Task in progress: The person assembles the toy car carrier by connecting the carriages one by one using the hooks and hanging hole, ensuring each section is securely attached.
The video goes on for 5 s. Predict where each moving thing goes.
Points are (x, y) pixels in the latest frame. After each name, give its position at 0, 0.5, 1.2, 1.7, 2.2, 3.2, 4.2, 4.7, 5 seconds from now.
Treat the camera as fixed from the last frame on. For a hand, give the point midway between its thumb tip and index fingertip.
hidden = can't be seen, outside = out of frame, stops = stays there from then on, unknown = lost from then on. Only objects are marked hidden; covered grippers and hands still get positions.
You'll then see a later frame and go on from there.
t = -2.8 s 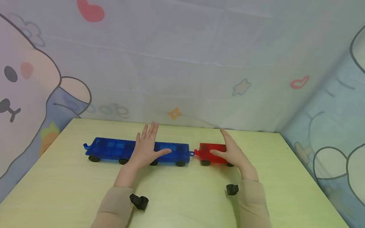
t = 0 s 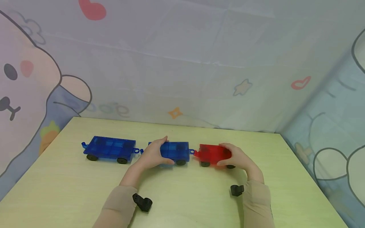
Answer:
blue toy carriage: (169, 152) hidden hidden (170, 151) (170, 152) hidden (171, 153) (174, 153) (176, 154)

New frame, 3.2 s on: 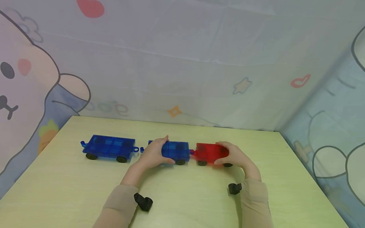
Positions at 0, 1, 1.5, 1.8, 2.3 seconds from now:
red toy carriage: (214, 154) (215, 154) (218, 154) (218, 153) (222, 154)

